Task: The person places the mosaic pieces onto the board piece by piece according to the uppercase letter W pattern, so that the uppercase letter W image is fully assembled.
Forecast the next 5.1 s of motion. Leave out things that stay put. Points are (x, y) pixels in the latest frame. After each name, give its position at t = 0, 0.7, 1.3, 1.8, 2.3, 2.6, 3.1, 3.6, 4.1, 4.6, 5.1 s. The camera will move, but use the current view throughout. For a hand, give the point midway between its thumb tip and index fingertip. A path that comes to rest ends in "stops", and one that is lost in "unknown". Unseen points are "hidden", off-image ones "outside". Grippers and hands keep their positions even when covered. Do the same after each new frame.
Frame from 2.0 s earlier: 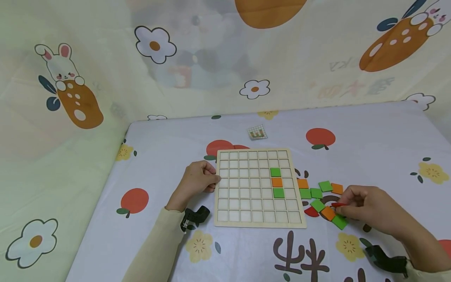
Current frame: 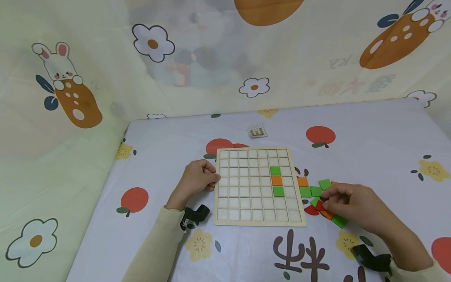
red quarter-circle tile: (320, 205) (321, 204) (322, 203) (321, 202) (321, 202) (322, 201) (311, 201) (288, 202) (283, 200) stops
right hand: (326, 201) (322, 204) (321, 203) (322, 202) (323, 202) (324, 201) (312, 202) (292, 202) (288, 199) stops

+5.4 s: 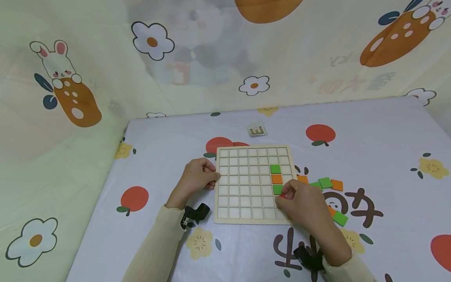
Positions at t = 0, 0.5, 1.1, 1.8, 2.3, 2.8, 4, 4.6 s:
right hand: (285, 195) (286, 194) (284, 200) (284, 199) (296, 190) (325, 179) (329, 182) (326, 184)

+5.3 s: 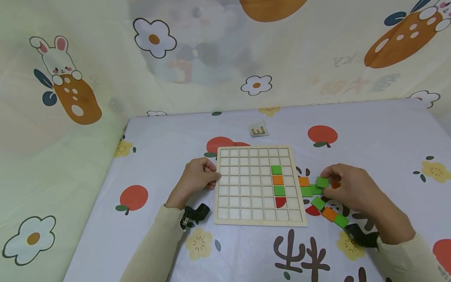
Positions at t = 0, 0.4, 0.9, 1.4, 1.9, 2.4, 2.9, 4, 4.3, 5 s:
green square tile: (322, 183) (308, 188) (287, 196) (276, 200) (271, 201) stops
right hand: (326, 184) (312, 189) (293, 197) (282, 201) (280, 202) stops

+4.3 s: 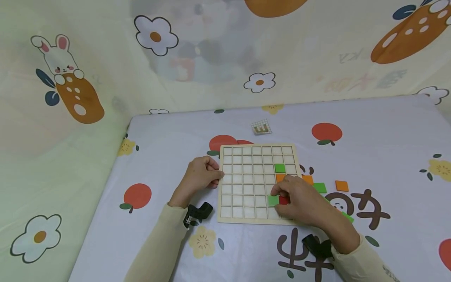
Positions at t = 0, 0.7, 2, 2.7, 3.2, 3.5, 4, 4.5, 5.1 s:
right hand: (281, 201) (280, 201) (281, 191) (307, 178) (337, 177) (344, 182) (342, 187) (341, 187) (337, 180)

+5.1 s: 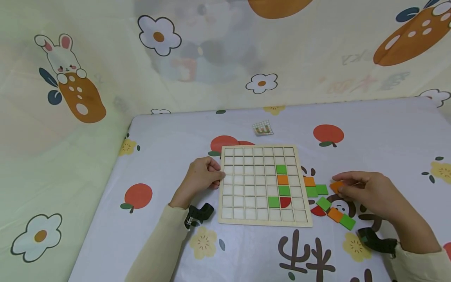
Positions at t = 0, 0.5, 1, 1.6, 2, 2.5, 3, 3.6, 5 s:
orange square tile: (337, 186) (335, 187) (319, 186) (290, 191) (276, 195) (266, 199) (262, 200) stops
right hand: (338, 182) (336, 186) (323, 187) (296, 192) (282, 195) (272, 198) (268, 200) stops

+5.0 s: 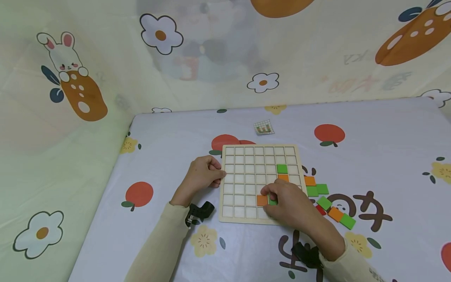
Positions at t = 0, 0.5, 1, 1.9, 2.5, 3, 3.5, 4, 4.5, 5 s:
green square tile: (322, 189) (322, 189) (322, 189) (322, 189) (324, 189) (322, 188) (322, 185) (322, 184) (311, 182) (291, 185)
right hand: (269, 200) (272, 193) (311, 186) (328, 188) (328, 190) (326, 186) (326, 185) (327, 184) (317, 183) (297, 185)

